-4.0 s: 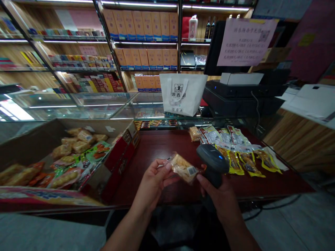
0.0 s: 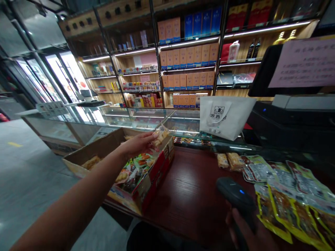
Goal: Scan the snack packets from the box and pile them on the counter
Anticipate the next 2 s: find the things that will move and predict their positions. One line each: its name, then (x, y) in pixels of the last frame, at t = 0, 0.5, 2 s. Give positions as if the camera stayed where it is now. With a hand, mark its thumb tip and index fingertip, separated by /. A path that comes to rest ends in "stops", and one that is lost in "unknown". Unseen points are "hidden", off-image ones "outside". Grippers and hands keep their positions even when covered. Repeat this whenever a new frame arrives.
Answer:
black handheld barcode scanner: (237, 198) (257, 202) (250, 210)
clear-wrapped golden pastry packet: (160, 136) (224, 205) (213, 170)
left hand: (161, 139)/(161, 139) (222, 207)/(212, 189) (206, 168)/(200, 163)
right hand: (234, 208)/(228, 218) (239, 213)/(243, 208) (243, 222)/(246, 240)

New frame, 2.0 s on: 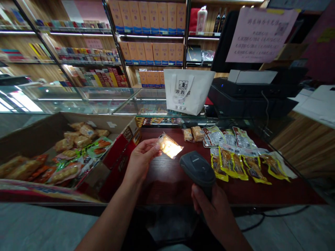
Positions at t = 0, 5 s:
black handheld barcode scanner: (198, 173) (209, 178)
clear-wrapped golden pastry packet: (170, 146) (188, 132)
left hand: (162, 146)/(159, 142) (154, 172)/(154, 163)
right hand: (192, 184)/(195, 196) (197, 194)/(193, 200)

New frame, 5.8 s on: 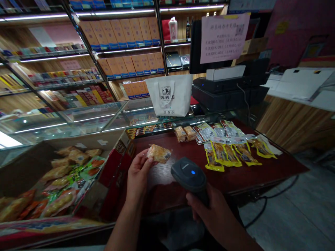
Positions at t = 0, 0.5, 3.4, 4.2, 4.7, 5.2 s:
black handheld barcode scanner: (189, 178) (191, 177) (191, 173) (190, 171) hidden hidden
clear-wrapped golden pastry packet: (159, 153) (161, 153) (194, 149) stops
clear-wrapped golden pastry packet: hidden hidden (84, 143) (159, 149) (162, 149) (167, 148)
left hand: (153, 157)/(149, 150) (154, 157)/(150, 150) (80, 134)/(80, 141) (154, 151)/(150, 146) (156, 151)/(153, 146) (163, 147)/(161, 146)
right hand: (185, 193)/(190, 198) (186, 191)/(189, 194) (187, 181)/(189, 189) (186, 183)/(191, 191) unknown

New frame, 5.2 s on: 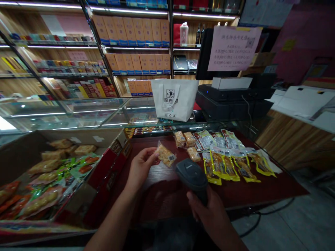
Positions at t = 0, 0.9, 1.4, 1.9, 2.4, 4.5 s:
black handheld barcode scanner: hidden (188, 179) (183, 176) (179, 174) (183, 177) (189, 183)
clear-wrapped golden pastry packet: (166, 155) (182, 158) stops
clear-wrapped golden pastry packet: hidden hidden hidden (41, 158) (117, 151) (158, 157)
left hand: (161, 152)/(159, 150) (161, 162)/(158, 151) (60, 143)/(57, 145) (58, 153)/(51, 150) (106, 155)/(116, 148) (154, 160)/(149, 153)

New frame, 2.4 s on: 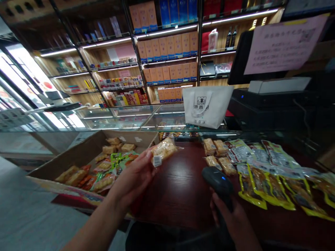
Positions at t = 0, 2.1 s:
black handheld barcode scanner: (218, 185) (228, 192)
clear-wrapped golden pastry packet: (164, 150) (195, 160)
left hand: (155, 152)/(160, 147) (190, 162)/(183, 155)
right hand: (213, 193)/(211, 193) (223, 205)/(233, 224)

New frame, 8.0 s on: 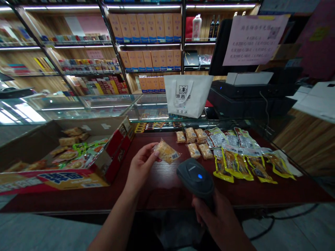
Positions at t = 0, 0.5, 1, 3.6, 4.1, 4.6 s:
black handheld barcode scanner: (206, 172) (202, 178) (220, 175) hidden hidden (185, 166)
clear-wrapped golden pastry packet: (167, 152) (173, 151) (194, 147) (207, 151) stops
clear-wrapped golden pastry packet: (69, 141) (69, 141) (69, 141) hidden hidden (109, 134)
left hand: (160, 151)/(158, 144) (165, 150)/(164, 144) (191, 141)/(189, 138) unknown

